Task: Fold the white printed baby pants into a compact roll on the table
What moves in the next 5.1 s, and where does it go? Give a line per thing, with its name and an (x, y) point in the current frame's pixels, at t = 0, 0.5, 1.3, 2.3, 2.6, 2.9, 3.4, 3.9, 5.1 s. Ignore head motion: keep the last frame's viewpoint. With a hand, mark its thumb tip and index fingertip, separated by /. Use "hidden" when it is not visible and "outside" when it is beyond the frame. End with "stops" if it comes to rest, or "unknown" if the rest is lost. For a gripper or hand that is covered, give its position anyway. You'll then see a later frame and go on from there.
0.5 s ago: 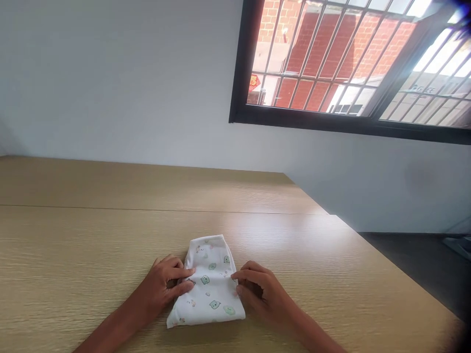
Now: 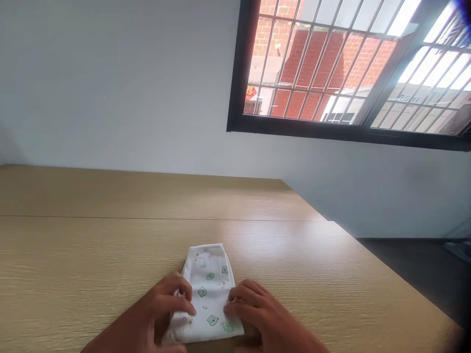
white printed baby pants: (208, 295) (207, 291) (214, 288) (216, 280) (214, 275) (211, 275) (209, 272) (193, 257) (209, 294)
left hand: (186, 335)/(195, 314) (164, 334)/(204, 318) (200, 288)/(196, 268) (214, 304)/(222, 267) (207, 310)/(211, 265) (197, 286)/(205, 260) (204, 294)/(219, 269) (188, 272)/(189, 242) (208, 302)/(216, 273)
right hand: (238, 352)/(229, 321) (239, 320)/(230, 314) (230, 293)/(230, 269) (227, 307)/(214, 267) (231, 308)/(231, 262) (236, 290)/(236, 255) (212, 290)/(212, 255) (223, 283)/(227, 251) (220, 301)/(214, 267)

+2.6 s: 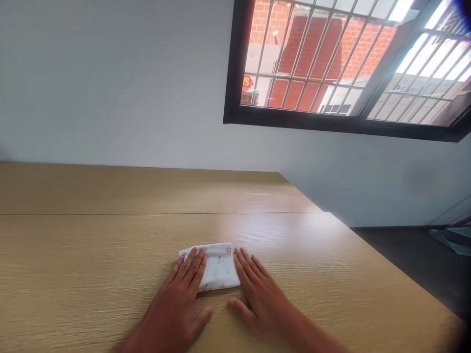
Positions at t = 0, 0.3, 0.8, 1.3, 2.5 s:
white printed baby pants: (213, 268) (211, 267) (208, 264) (192, 250) (209, 286)
left hand: (207, 301)/(210, 258) (197, 279)/(204, 254) (204, 285)/(219, 262) (188, 266)/(187, 236) (209, 294)/(215, 265)
right hand: (231, 298)/(230, 255) (235, 281)/(235, 248) (212, 282)/(211, 248) (223, 274)/(226, 244) (220, 292)/(213, 259)

